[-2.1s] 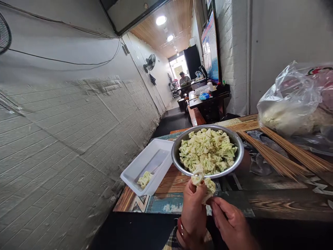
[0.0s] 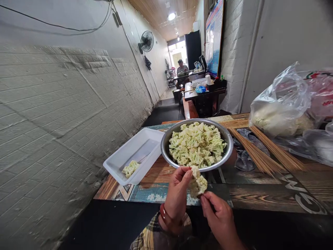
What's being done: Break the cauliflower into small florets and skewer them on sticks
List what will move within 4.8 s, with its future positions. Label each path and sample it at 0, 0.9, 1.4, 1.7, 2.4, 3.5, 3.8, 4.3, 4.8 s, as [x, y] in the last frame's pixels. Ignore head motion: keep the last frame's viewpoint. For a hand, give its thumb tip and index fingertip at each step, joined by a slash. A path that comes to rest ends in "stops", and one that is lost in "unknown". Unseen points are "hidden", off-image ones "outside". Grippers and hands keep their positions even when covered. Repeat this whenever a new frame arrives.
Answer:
skewer loaded with cauliflower: [197, 184] [217, 172] [220, 172] [221, 172] [221, 173] [219, 172] [215, 172] [205, 178] [203, 179]
small cauliflower floret: hidden hidden hidden hidden [194, 150] [192, 143] [194, 151] [193, 157] [189, 160]
left hand: [192, 171]/[192, 170] [191, 143]/[192, 144] [189, 144]/[187, 145] [199, 144]/[198, 142] [190, 153]/[200, 151] [192, 142]/[190, 145] [192, 144]/[194, 145] [195, 159]/[195, 156] [192, 166]/[191, 153]
right hand: [203, 197]/[198, 202] [220, 185]/[219, 193] [222, 186]/[222, 193] [223, 186]/[223, 194] [222, 186]/[223, 195] [221, 185]/[222, 194] [219, 185]/[219, 195] [210, 191]/[209, 199] [209, 193]/[207, 200]

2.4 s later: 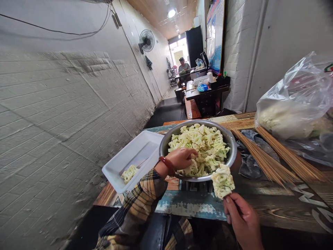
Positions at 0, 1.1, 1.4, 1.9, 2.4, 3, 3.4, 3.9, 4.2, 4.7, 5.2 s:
skewer loaded with cauliflower: [223, 183] [221, 181] [216, 182] [205, 189] [203, 191] [204, 194] [206, 193] [204, 194] [204, 195] stops
small cauliflower floret: [194, 156] [190, 150] [192, 159] [190, 168] [186, 171] [182, 170] [187, 173] [186, 174] [186, 174] [183, 174] [186, 176]
left hand: [189, 160]/[200, 157] [190, 149]/[189, 151] [189, 152]/[193, 152] [192, 169]/[193, 165] [188, 178]/[188, 163] [186, 174]/[185, 167] [188, 175]/[190, 170] [188, 173]/[188, 171] [188, 174]/[188, 172] [185, 172]/[186, 174] [187, 176]/[187, 175]
right hand: [225, 198]/[225, 208] [223, 197]/[224, 206] [220, 198]/[221, 208] [210, 205]/[209, 213] [208, 208]/[207, 215] [209, 212]/[207, 215] [211, 213]/[208, 214] [211, 213]/[208, 214] [210, 214]/[207, 214] [210, 214]/[207, 215] [210, 216]/[209, 219]

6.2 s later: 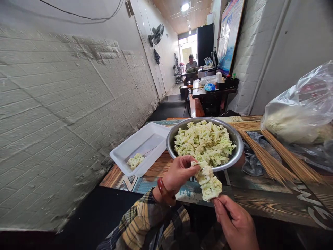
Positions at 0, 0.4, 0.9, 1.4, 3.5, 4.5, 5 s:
skewer loaded with cauliflower: [209, 185] [209, 180] [208, 175] [208, 178] [129, 156] stops
left hand: [205, 168]/[199, 169] [206, 166]/[203, 166] [206, 162]/[206, 160] [204, 163]/[202, 166] [162, 183]/[166, 179] stops
right hand: [215, 202]/[211, 205] [213, 194]/[211, 203] [211, 189]/[207, 195] [212, 195]/[206, 197] [136, 151]/[138, 149] [145, 161]/[144, 158] [140, 152]/[139, 151]

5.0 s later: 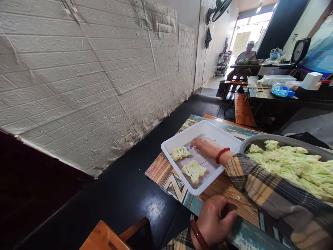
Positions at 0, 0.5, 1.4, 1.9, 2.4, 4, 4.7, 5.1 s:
skewer loaded with cauliflower: [180, 153] [187, 164] [192, 164] stops
left hand: [235, 215]/[238, 212] [235, 215]/[237, 210] [234, 213]/[236, 209] [232, 209]/[229, 195] [248, 206]/[233, 188] outside outside outside
right hand: [193, 150]/[191, 148] [193, 158]/[191, 154] [195, 161]/[184, 157] [223, 155]/[211, 144] unknown

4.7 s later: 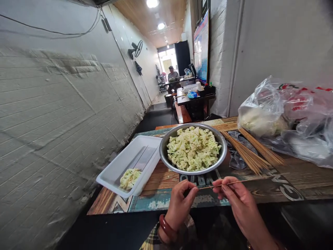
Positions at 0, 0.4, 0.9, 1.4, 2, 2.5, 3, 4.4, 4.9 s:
thin bamboo skewer: [213, 186] [207, 195] [217, 180] [220, 176] [196, 173] [195, 158] [195, 157] [197, 167] [196, 171]
green-stemmed cauliflower floret: hidden hidden hidden [195, 154] [188, 152] [187, 155] [188, 157] [190, 162] [189, 165]
left hand: [198, 187]/[198, 196] [198, 192]/[198, 198] [192, 162]/[195, 159] [195, 151]/[193, 153] [187, 152]/[184, 153] [188, 157]/[185, 156] [188, 155]/[191, 159] [191, 165]/[192, 159] [192, 169]/[190, 164]
right hand: [222, 184]/[221, 184] [215, 201]/[211, 196] [220, 181]/[214, 184] [222, 180]/[217, 182] [198, 179]/[195, 180] [198, 164]/[195, 158] [199, 162]/[194, 158] [202, 175]/[196, 167] [202, 179]/[195, 170]

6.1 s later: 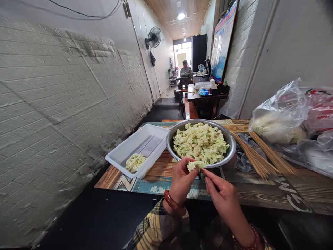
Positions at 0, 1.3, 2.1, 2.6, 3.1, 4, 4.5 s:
thin bamboo skewer: [202, 170] [209, 177] [214, 178] [209, 180] [206, 183] [221, 177] [222, 175]
green-stemmed cauliflower floret: [196, 166] [204, 170] [210, 174] [203, 171] [200, 174] [217, 174] [217, 173]
left hand: [200, 167]/[197, 164] [205, 169]/[204, 168] [209, 171]/[209, 174] [205, 170]/[206, 168] [205, 171]/[204, 175] [214, 152]/[217, 148] [212, 140]/[213, 140]
right hand: [207, 179]/[201, 171] [212, 180]/[207, 180] [217, 181]/[212, 183] [213, 185]/[207, 183] [210, 185]/[204, 188] [223, 177]/[220, 181] [224, 177]/[220, 181]

